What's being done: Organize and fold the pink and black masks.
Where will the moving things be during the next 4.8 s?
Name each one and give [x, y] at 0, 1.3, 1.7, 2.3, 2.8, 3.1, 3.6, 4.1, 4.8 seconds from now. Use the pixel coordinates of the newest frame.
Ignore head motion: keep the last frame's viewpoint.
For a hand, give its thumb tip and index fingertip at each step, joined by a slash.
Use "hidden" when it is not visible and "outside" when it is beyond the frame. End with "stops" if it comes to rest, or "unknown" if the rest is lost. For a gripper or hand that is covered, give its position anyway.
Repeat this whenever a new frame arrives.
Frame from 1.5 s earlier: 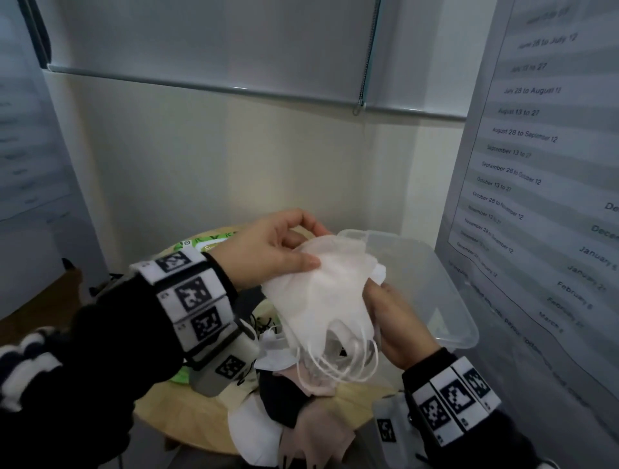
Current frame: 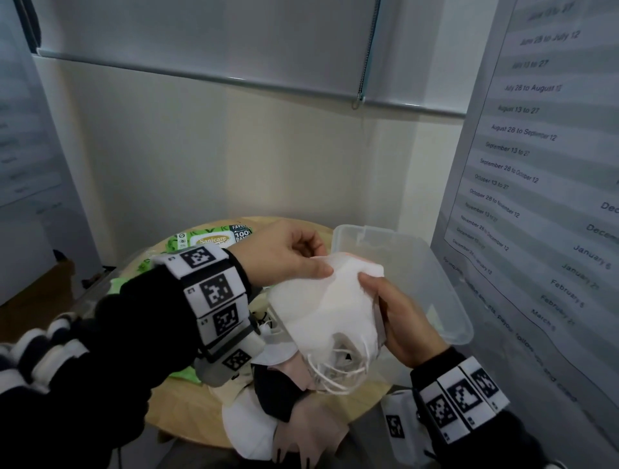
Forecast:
stack of white and pink masks: [329, 305] [366, 317] [366, 316] [365, 297] [366, 321] [364, 322] [356, 363] [362, 330] [363, 310]
black mask: [277, 391] hidden [288, 380] [263, 284] [300, 299] [303, 318] [299, 336] [307, 310] [272, 254]
pink mask with black loops: [295, 370] hidden [310, 335] [280, 232] [335, 244] [343, 274] [337, 292] [351, 268] [375, 265]
pink mask with black loops: hidden hidden hidden hidden [369, 278] [360, 312] [356, 335] [360, 308] [344, 279]
left hand: [334, 271]/[325, 263] [321, 397]/[318, 367] [303, 338]/[294, 341] [276, 240]/[279, 232] [323, 260]/[331, 241] [325, 283]/[331, 261] [331, 303]/[339, 275] [317, 248]/[313, 250] [259, 243]/[240, 237]
right hand: [353, 272]/[333, 279] [371, 302]/[370, 287] [370, 298]/[368, 286] [371, 285]/[370, 272] [351, 278]/[340, 267] [378, 255]/[339, 260] [351, 270]/[323, 278] [368, 276]/[347, 264] [391, 266]/[380, 258]

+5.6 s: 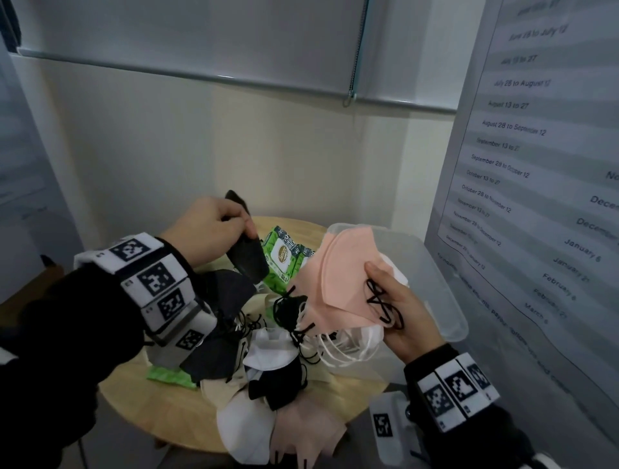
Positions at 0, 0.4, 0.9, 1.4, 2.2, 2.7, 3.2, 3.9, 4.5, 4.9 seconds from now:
stack of white and pink masks: [356, 334] [346, 344] [351, 313] [352, 327] [351, 312] [359, 302] [371, 291] [371, 279] [348, 285] [349, 287]
black mask: [246, 250] [299, 242] [285, 234] [279, 241] [277, 226] [241, 183] [273, 200] [252, 218] [300, 247] [283, 242]
pink mask with black loops: [350, 271] [333, 281] [325, 256] [325, 268] [308, 256] [277, 211] [262, 254] [277, 253] [318, 261] [309, 276]
pink mask with black loops: [317, 295] [317, 325] [316, 301] [311, 311] [306, 305] [306, 287] [334, 271] [338, 255] [332, 263] [332, 256]
left hand: [240, 222]/[255, 234] [325, 272]/[305, 270] [299, 246]/[297, 249] [296, 234]/[297, 239] [290, 228]/[294, 230] [256, 183]/[257, 186] [288, 217]/[282, 212] [276, 214]/[275, 219] [331, 242]/[321, 241] [313, 247]/[315, 253]
right hand: [366, 269]/[351, 262] [349, 270]/[335, 267] [373, 275]/[344, 258] [351, 290]/[332, 276] [337, 289]/[321, 265] [353, 301]/[338, 267] [356, 282]/[353, 264] [361, 273]/[362, 252] [331, 284]/[332, 248] [330, 292]/[329, 258]

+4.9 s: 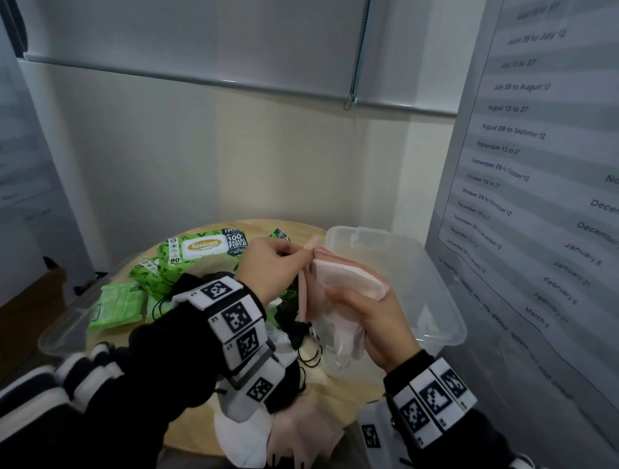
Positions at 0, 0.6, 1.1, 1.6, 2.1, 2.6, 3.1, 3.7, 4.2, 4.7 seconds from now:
stack of white and pink masks: [346, 290] [366, 292] [335, 308] [326, 317] [330, 304] [335, 309] [344, 312] [354, 343] [350, 353] [335, 428]
black mask: [280, 244] [255, 236] [293, 251] [317, 259] [312, 255] [297, 255] [279, 271] [322, 319] [326, 338] [315, 424]
pink mask with black loops: [307, 278] [285, 276] [292, 287] [300, 288] hidden hidden hidden hidden hidden hidden
left hand: [311, 250]/[312, 256] [281, 235]/[279, 244] [312, 258]/[314, 261] [322, 269]/[330, 273] [333, 301]/[330, 272] [307, 252]/[306, 245] [295, 265]/[289, 229] [343, 295]/[339, 283] [316, 308]/[309, 302] [230, 437]/[260, 401]
right hand: [327, 295]/[327, 261] [362, 286]/[365, 262] [338, 306]/[329, 282] [318, 318]/[328, 279] [320, 301]/[343, 280] [331, 292]/[334, 275] [345, 291]/[346, 283] [336, 295]/[329, 282] [328, 329]/[324, 312] [314, 407]/[312, 398]

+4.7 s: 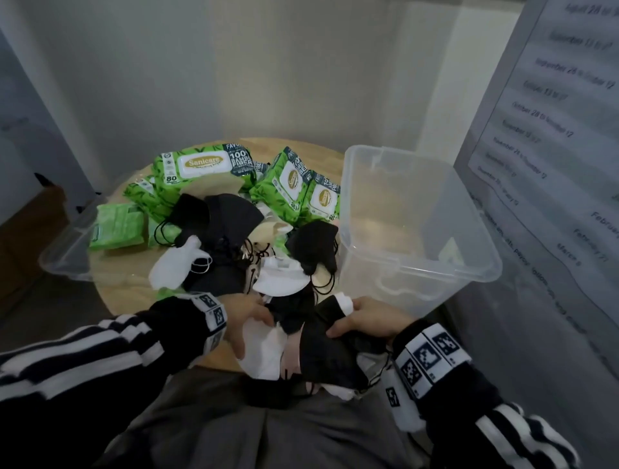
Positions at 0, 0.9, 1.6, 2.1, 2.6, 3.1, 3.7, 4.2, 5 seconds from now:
stack of white and pink masks: [348, 353] [337, 357] [336, 275] [359, 281] [367, 297] [357, 280] [349, 260] [358, 250] [364, 277]
black mask: [329, 348] [319, 352] [347, 293] [367, 310] [373, 332] [374, 323] [369, 298] [368, 293] [385, 307]
white mask: [261, 350] [275, 261] [273, 148] hidden hidden hidden hidden hidden hidden
pink mask with black loops: [292, 356] [292, 356] [301, 217] [291, 207] [290, 275] [325, 262] [334, 237] [359, 228] [375, 230]
left hand: [243, 354]/[272, 322] [272, 276]/[258, 262] [308, 216]/[291, 204] [290, 194]/[293, 171] [328, 242]/[338, 226] [405, 249]/[386, 221] [388, 231]/[342, 214] [344, 283]/[284, 217] [376, 279]/[317, 230]
right hand: [328, 333]/[326, 325] [316, 341]/[319, 330] [352, 273]/[338, 246] [363, 283]/[364, 259] [350, 270]/[366, 264] [379, 247]/[389, 195] [367, 258]/[384, 219] [364, 277]/[373, 223] [367, 254]/[373, 166]

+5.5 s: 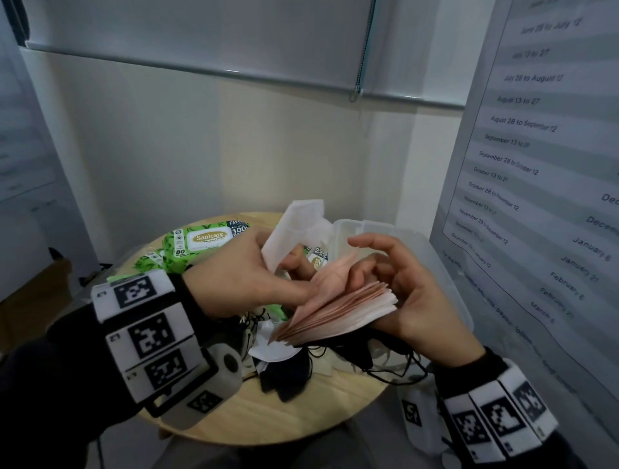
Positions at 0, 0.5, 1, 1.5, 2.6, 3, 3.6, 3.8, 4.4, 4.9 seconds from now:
stack of white and pink masks: [339, 314] [327, 301] [324, 306] [320, 308] [319, 306] [341, 325] [337, 330] [342, 325] [344, 326] [349, 325]
black mask: [356, 346] [347, 345] [343, 346] [338, 348] [337, 344] [334, 316] [339, 304] [347, 301] [347, 312] [356, 291]
white mask: [295, 230] [288, 226] [311, 236] [320, 247] [314, 249] [303, 247] [288, 233] [288, 223] [327, 288] [330, 301]
pink mask with black loops: [327, 285] [315, 277] hidden hidden hidden hidden hidden hidden hidden hidden
left hand: [322, 298]/[287, 292] [314, 270]/[274, 270] [347, 275]/[327, 271] [338, 264]/[326, 259] [345, 269]/[335, 274] [330, 298]/[328, 251] [300, 209]/[297, 247] [307, 228]/[285, 232] [339, 268]/[332, 284] [337, 314]/[337, 284]
right hand: [344, 318]/[349, 244] [346, 328]/[343, 253] [343, 328]/[338, 257] [338, 330]/[335, 263] [334, 330]/[347, 282] [343, 302]/[334, 281] [352, 286]/[334, 279] [362, 286]/[349, 280] [353, 285]/[341, 276] [356, 275]/[337, 269]

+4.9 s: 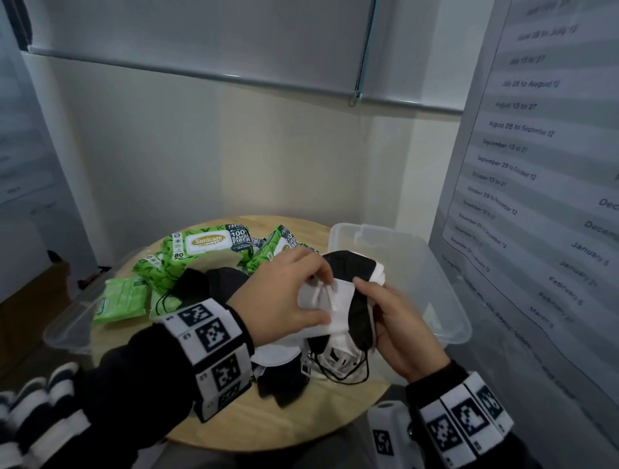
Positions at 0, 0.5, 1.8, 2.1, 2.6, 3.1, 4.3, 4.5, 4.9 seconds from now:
stack of white and pink masks: [346, 329] [351, 307] [347, 304] [338, 295] [333, 295] [320, 284] [305, 279] [283, 282] [291, 268]
black mask: [353, 295] [361, 283] [364, 295] [362, 304] [368, 292] [359, 294] [349, 328] [372, 284] [304, 320]
white mask: [327, 305] [334, 311] [318, 305] [313, 304] [320, 300] [314, 290] [303, 309] [286, 291] [281, 301]
left hand: [334, 318]/[334, 288] [350, 321]/[338, 318] [339, 276]/[330, 275] [333, 256]/[331, 272] [337, 245]/[338, 260] [333, 230]/[331, 246] [346, 261]/[318, 252] [311, 243]/[276, 248] [319, 254]/[293, 263]
right hand: [353, 279]/[334, 273] [360, 285]/[353, 277] [365, 269]/[343, 269] [360, 263]/[362, 244] [346, 269]/[347, 265] [348, 267]/[335, 265] [334, 281]/[326, 289] [378, 264]/[366, 263] [304, 288]/[316, 293]

